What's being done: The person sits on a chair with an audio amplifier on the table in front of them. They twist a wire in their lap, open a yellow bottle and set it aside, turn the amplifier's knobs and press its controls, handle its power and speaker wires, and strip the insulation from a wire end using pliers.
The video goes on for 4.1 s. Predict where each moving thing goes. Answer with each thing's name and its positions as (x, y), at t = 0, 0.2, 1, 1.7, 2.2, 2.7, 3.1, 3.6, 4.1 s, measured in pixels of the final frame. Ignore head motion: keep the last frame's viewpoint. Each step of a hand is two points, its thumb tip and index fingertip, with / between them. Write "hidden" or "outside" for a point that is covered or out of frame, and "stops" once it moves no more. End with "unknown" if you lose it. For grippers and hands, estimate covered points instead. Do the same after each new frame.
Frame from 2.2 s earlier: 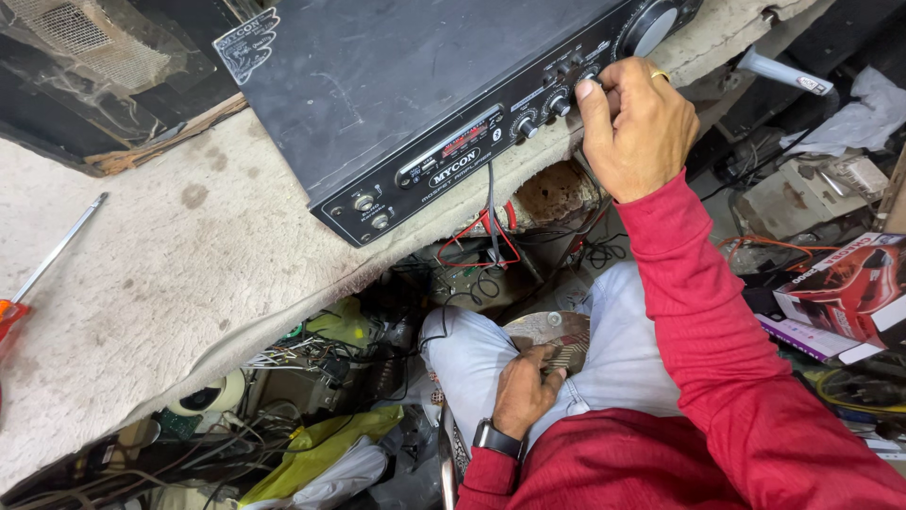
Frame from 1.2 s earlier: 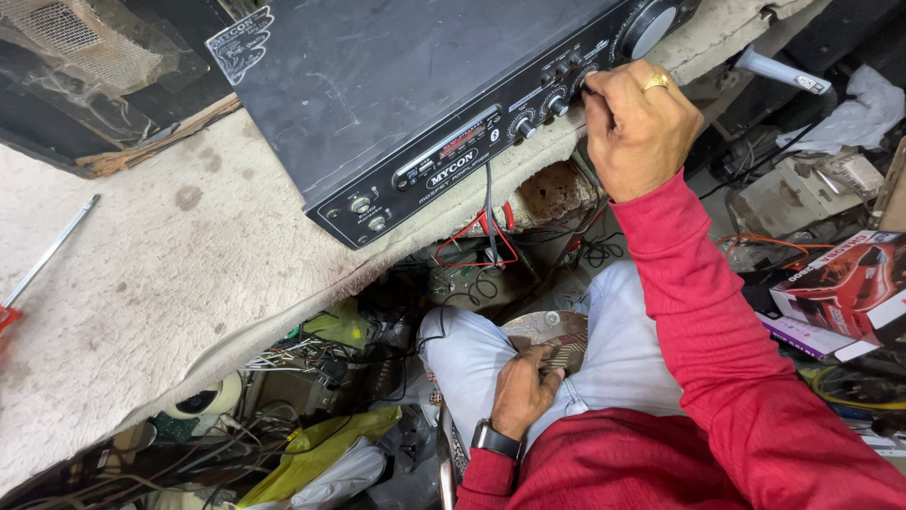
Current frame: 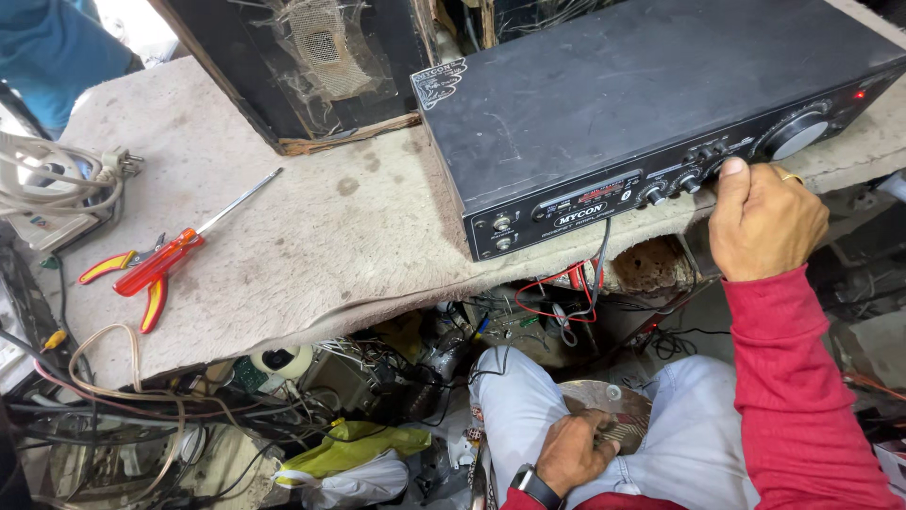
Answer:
right hand: (733, 178)/(742, 199) (729, 183)/(738, 194) (724, 184)/(736, 180) (719, 179)/(735, 181) (710, 176)/(734, 173) (641, 204)/(662, 198) (645, 196)/(661, 206) (639, 203)/(667, 202) (646, 203)/(664, 195)

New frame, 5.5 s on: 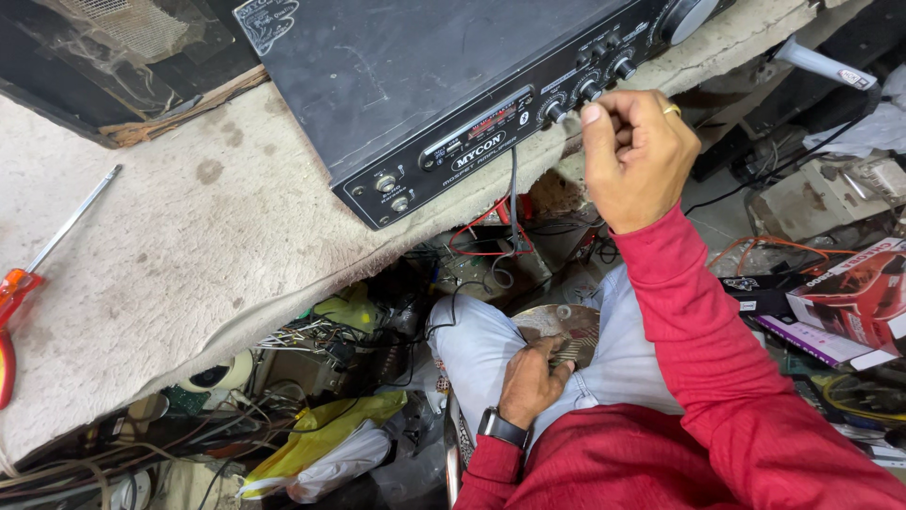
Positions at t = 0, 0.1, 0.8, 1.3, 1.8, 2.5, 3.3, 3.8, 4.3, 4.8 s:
right hand: (588, 103)/(602, 111) (598, 98)/(617, 96) (587, 91)/(601, 112) (587, 102)/(602, 98) (642, 71)/(676, 59) (678, 38)/(715, 10) (662, 55)/outside (661, 62)/(727, 7) (664, 72)/(728, 12) (661, 74)/(731, 7)

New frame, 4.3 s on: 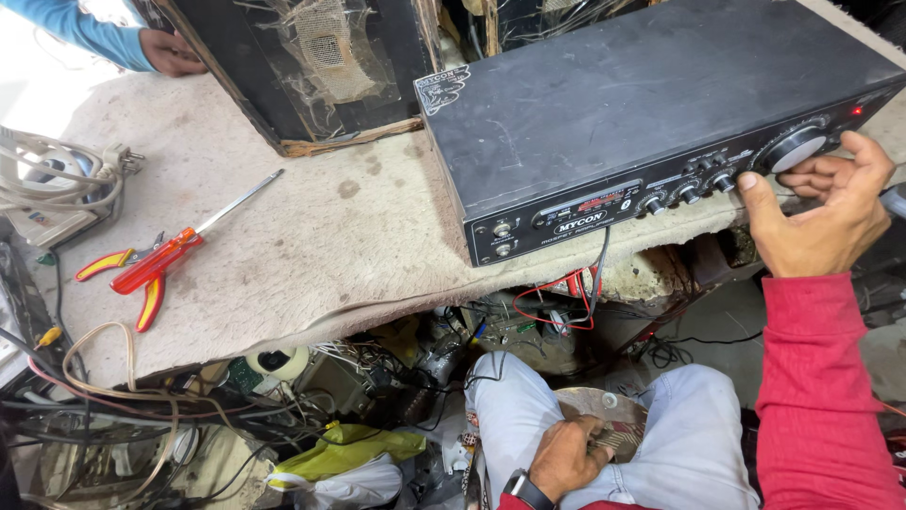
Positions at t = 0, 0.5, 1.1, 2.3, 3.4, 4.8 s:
right hand: (758, 194)/(829, 155) (755, 195)/(834, 152) (764, 187)/(835, 135) (680, 194)/(695, 211) (651, 214)/(674, 213) (627, 259)/(674, 221)

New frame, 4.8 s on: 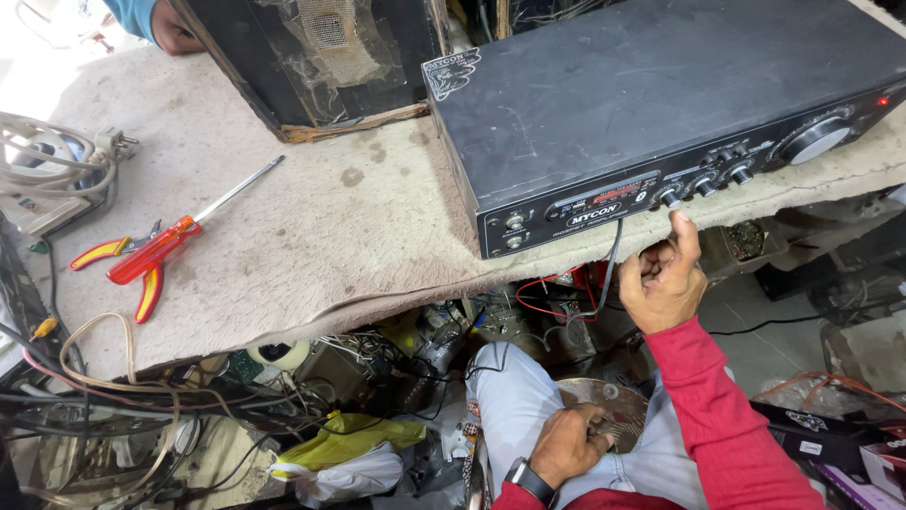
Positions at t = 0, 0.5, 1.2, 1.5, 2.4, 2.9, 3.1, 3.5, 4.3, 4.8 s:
left hand: (610, 440)/(600, 416) (609, 437)/(600, 414) (608, 434)/(598, 411) (608, 434)/(598, 409) (563, 372)/(602, 383) (613, 430)/(594, 400) (609, 432)/(598, 404) (606, 426)/(596, 402) (600, 426)/(589, 399) (599, 422)/(588, 397)
right hand: (635, 251)/(685, 212) (632, 255)/(685, 212) (633, 254)/(686, 213) (633, 254)/(686, 213) (634, 251)/(687, 215) (632, 254)/(688, 214) (632, 253)/(689, 213) (631, 254)/(686, 213) (873, 161)/(877, 163) (780, 147)/(839, 126)

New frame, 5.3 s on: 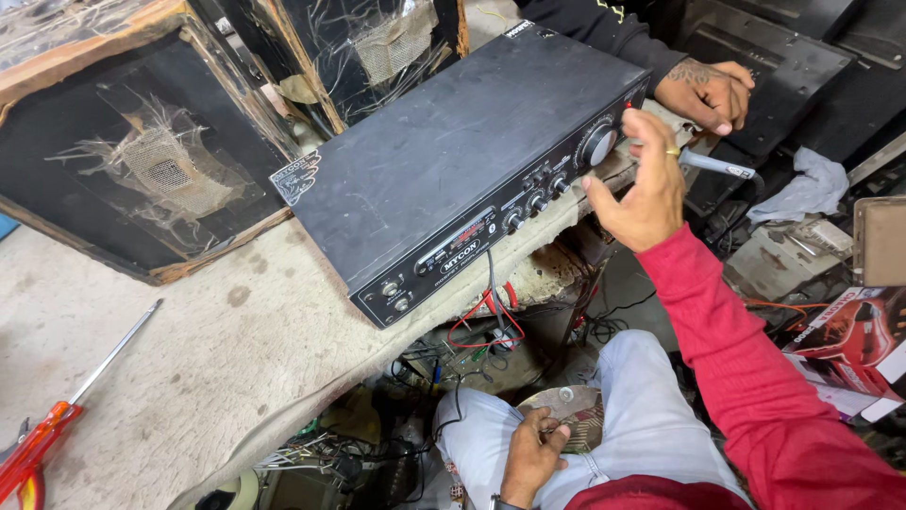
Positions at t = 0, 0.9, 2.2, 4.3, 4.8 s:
left hand: (565, 429)/(548, 409) (559, 433)/(561, 425) (563, 422)/(547, 404) unknown
right hand: (596, 176)/(629, 120) (515, 440)/(540, 422) (600, 395)/(608, 381) stops

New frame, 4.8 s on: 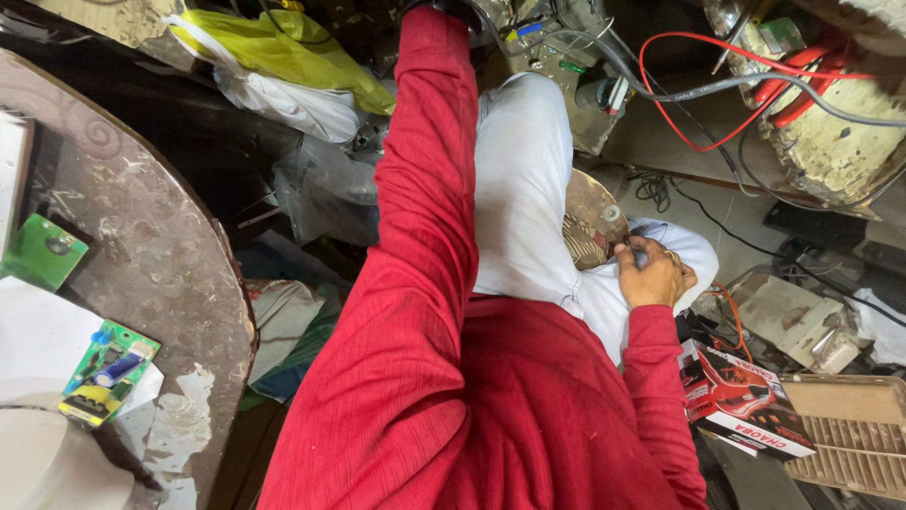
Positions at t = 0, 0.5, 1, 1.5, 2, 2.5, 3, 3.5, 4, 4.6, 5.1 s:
black cable with stripped red and black leads: hidden hidden (610, 212) (646, 248) (668, 367) (659, 419) (867, 342) (826, 309) (798, 284) (743, 216) (728, 252)
right hand: (617, 247)/(631, 243) (613, 240)/(629, 232) (625, 128)/(637, 110) (729, 192)/(689, 190) (746, 313)/(744, 318) (860, 478)/(852, 475) (792, 316)/(799, 316) (879, 386)/outside (796, 337)/(765, 333) (836, 335)/(822, 336) (732, 281)/(793, 298)

